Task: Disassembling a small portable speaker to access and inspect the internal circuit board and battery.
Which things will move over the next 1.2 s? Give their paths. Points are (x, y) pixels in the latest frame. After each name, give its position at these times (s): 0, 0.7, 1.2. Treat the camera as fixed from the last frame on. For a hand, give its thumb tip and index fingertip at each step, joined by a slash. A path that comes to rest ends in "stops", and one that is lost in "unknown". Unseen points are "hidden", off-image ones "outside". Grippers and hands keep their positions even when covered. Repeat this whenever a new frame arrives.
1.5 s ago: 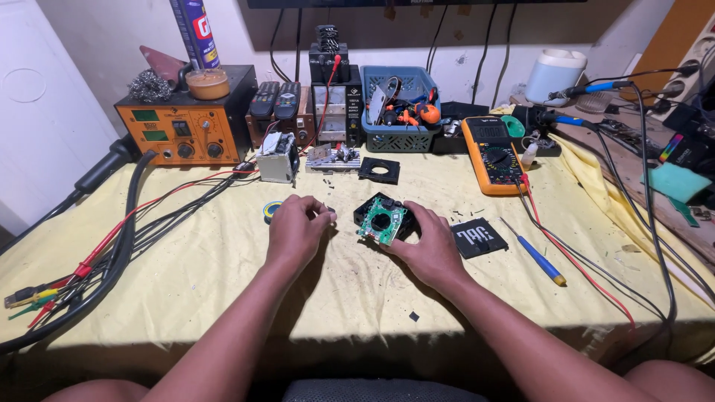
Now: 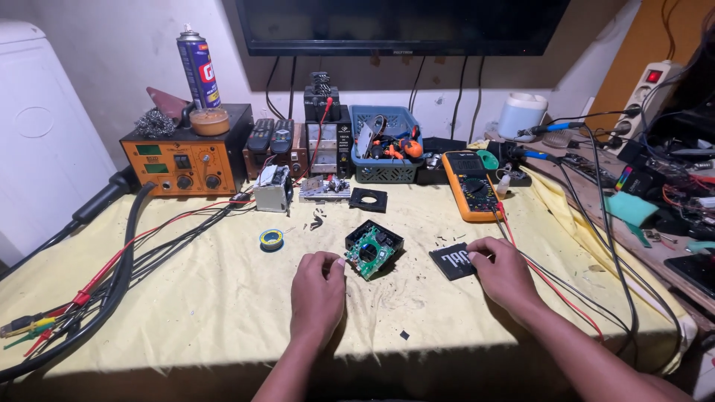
left hand: (338, 259)/(343, 264) (320, 276)/(344, 261) (322, 281)/(340, 280)

